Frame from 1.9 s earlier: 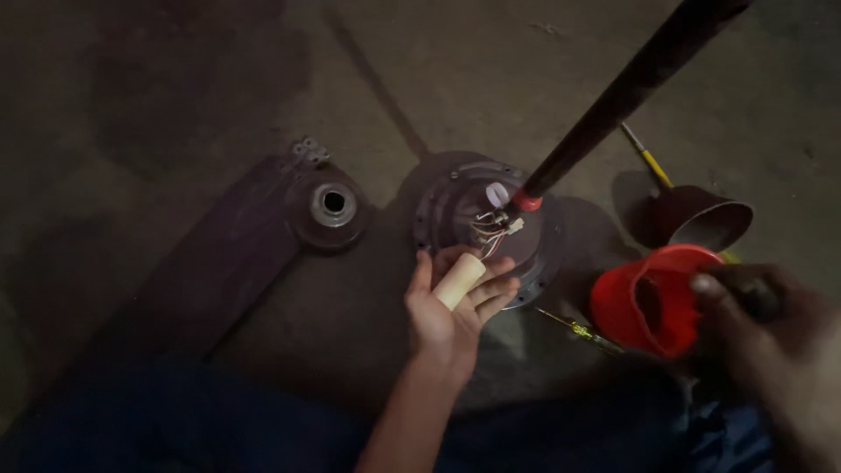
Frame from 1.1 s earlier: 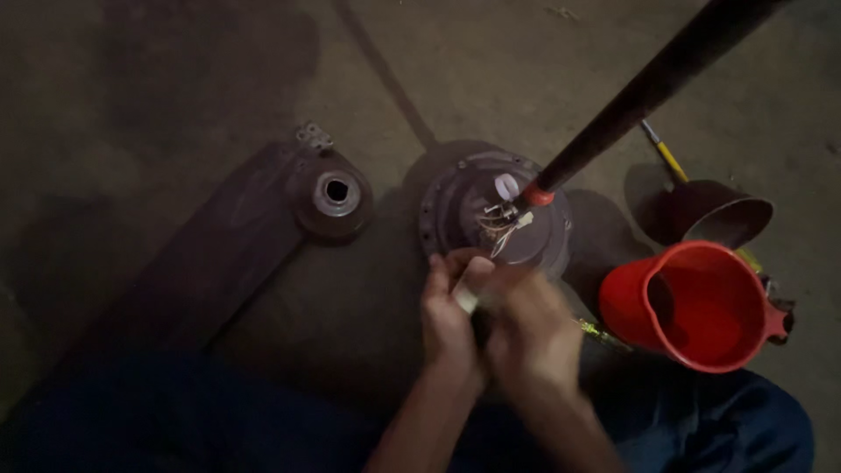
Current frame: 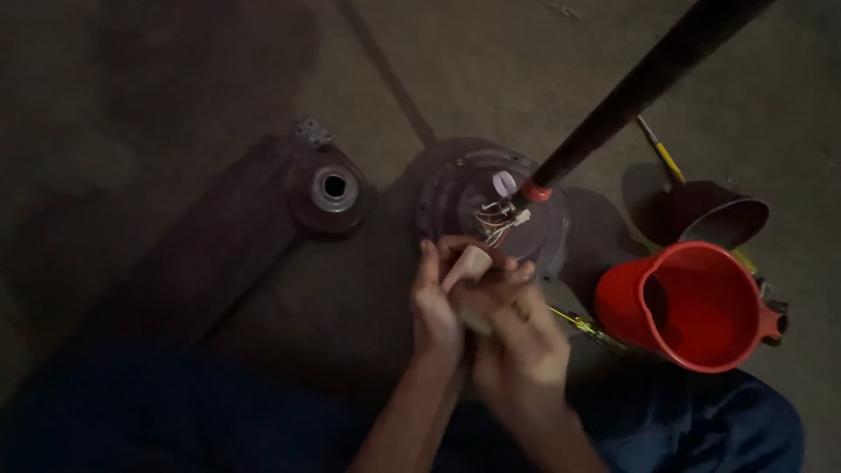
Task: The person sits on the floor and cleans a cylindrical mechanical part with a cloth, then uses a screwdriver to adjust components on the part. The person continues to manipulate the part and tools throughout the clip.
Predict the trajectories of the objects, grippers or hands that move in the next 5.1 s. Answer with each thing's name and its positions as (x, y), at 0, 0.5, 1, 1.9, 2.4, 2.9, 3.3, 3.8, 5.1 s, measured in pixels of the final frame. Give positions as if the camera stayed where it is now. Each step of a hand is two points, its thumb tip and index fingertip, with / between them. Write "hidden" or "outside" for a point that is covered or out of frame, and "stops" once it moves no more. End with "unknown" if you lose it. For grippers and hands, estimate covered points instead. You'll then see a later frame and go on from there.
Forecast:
cream cylindrical capacitor: (468, 268) (458, 271) (462, 279) (473, 290) (459, 284) (467, 281) (469, 282) (469, 273) (469, 272)
olive-brown cloth rag: (476, 315) (485, 290) (486, 300) (506, 281) (494, 290) (584, 344) (521, 304) (522, 328) (492, 330)
left hand: (423, 245)/(481, 254) (426, 245)/(470, 245) (419, 243)/(478, 255) (411, 258)/(484, 274) (407, 250)/(468, 255) (418, 244)/(489, 252) (461, 249)/(485, 249) (419, 240)/(491, 239) (421, 241)/(488, 242)
right hand: (492, 311)/(472, 290) (506, 295)/(497, 275) (512, 308)/(496, 276) (516, 291)/(499, 255) (499, 305)/(490, 275) (602, 310)/(576, 295) (526, 306)/(522, 271) (512, 339)/(509, 281) (480, 336)/(494, 268)

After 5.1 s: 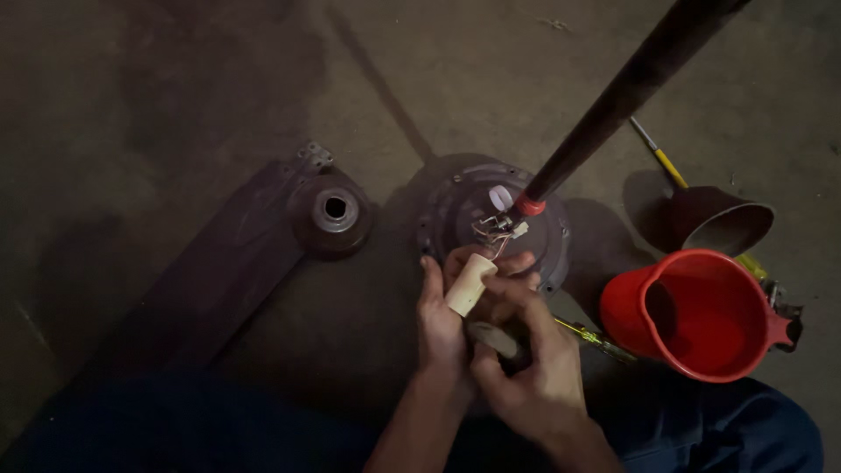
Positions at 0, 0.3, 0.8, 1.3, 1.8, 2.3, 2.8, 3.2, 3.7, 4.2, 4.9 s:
cream cylindrical capacitor: (470, 284) (468, 283) (468, 284) (470, 284) (474, 288) (477, 290) (483, 290) (490, 300) (481, 290) (475, 296) (467, 300)
olive-brown cloth rag: (494, 340) (491, 351) (488, 352) (491, 350) (490, 351) (496, 356) (495, 362) (499, 360) (509, 334) (537, 310) (500, 304)
left hand: (422, 255)/(488, 253) (420, 253)/(487, 245) (421, 255)/(486, 246) (422, 257)/(489, 248) (422, 261)/(488, 256) (424, 256)/(488, 262) (475, 275)/(495, 250) (463, 265)/(508, 271) (450, 258)/(494, 272) (430, 263)/(487, 267) (425, 258)/(484, 271)
right hand: (483, 347)/(494, 279) (475, 355)/(472, 305) (475, 356)/(470, 304) (478, 353)/(474, 310) (474, 360)/(473, 309) (478, 358)/(479, 315) (503, 300)/(485, 293) (510, 282)/(489, 293) (479, 314)/(478, 297) (558, 286)/(557, 264) (507, 312)/(492, 279)

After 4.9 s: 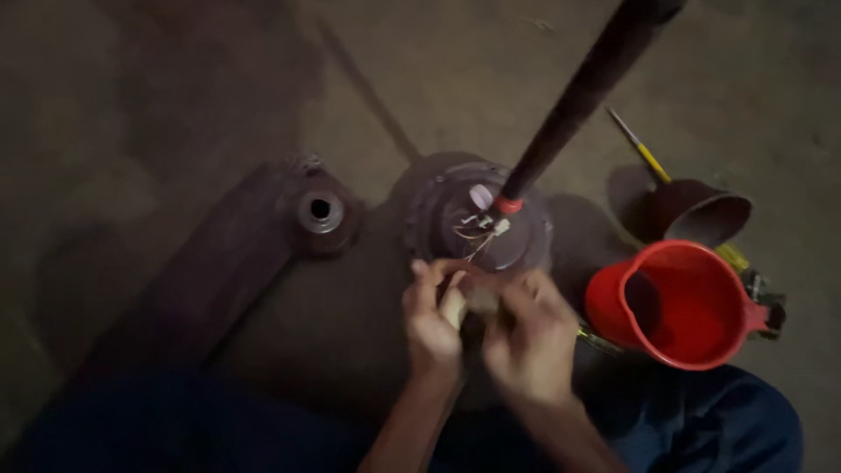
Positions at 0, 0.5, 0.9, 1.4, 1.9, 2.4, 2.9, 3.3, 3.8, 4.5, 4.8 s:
cream cylindrical capacitor: (453, 302) (455, 293) (451, 291) (445, 294) (438, 259) (452, 267) (454, 272) (457, 252) (460, 245) (449, 259) (446, 256)
olive-brown cloth rag: (482, 305) (482, 363) (505, 319) (487, 340) (581, 339) (520, 378) (511, 392) (507, 391) (494, 402) (491, 410) (491, 412)
left hand: (412, 262)/(470, 273) (411, 254)/(472, 260) (422, 254)/(467, 256) (420, 264)/(453, 260) (445, 276)/(417, 247) (471, 274)/(456, 248) (461, 281)/(467, 263) (457, 268)/(458, 246) (485, 272)/(479, 240) (487, 276)/(488, 261) (477, 272)/(478, 256)
right hand: (490, 312)/(474, 280) (476, 380)/(458, 357) (486, 311)/(483, 303) (463, 351)/(463, 342) (583, 293)/(570, 272) (519, 387)/(498, 354) (523, 410)/(503, 382) (500, 407)/(495, 371) (484, 402)/(473, 386) (483, 396)/(475, 375) (476, 393)/(470, 369)

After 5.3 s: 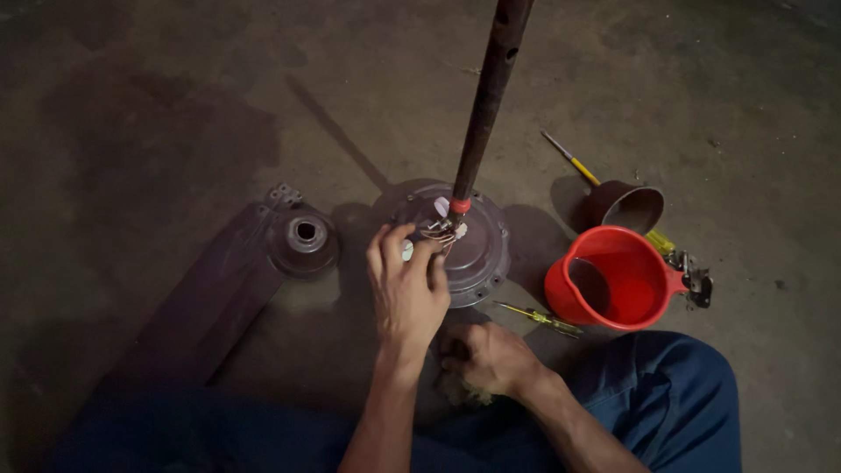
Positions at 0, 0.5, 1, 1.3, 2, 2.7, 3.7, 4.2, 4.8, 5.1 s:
right hand: (449, 367)/(446, 347) (446, 365)/(441, 346) (434, 368)/(427, 353) (436, 369)/(430, 352) (474, 268)/(477, 253) (454, 268)/(467, 245) (458, 169)/(458, 153) (505, 262)/(506, 242) (543, 341)/(541, 336) (528, 340)/(544, 317)

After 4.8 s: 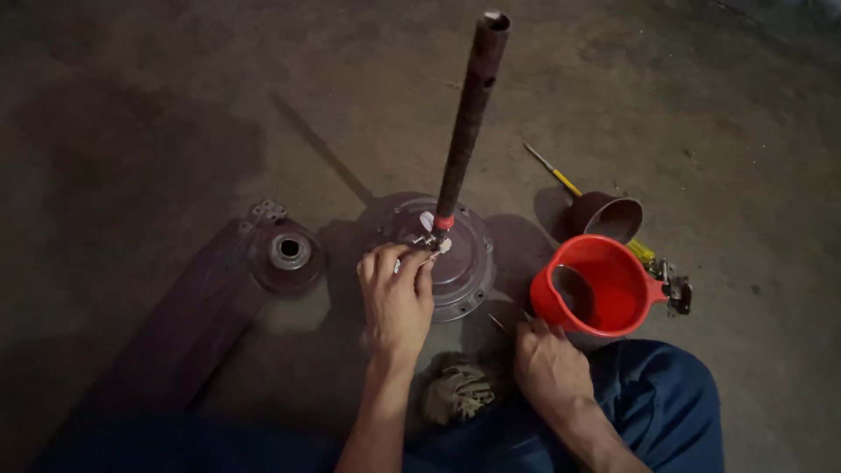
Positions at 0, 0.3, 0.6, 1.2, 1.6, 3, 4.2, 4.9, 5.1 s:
small yellow tester screwdriver: (523, 322) (519, 312) (502, 297) (497, 283) (495, 280) (497, 268) (495, 264) (490, 267) (487, 266)
right hand: (528, 349)/(527, 344) (513, 348)/(529, 325) (500, 313)/(498, 295) (478, 298)/(478, 289) (481, 295)/(478, 285) (479, 284)/(484, 270) stops

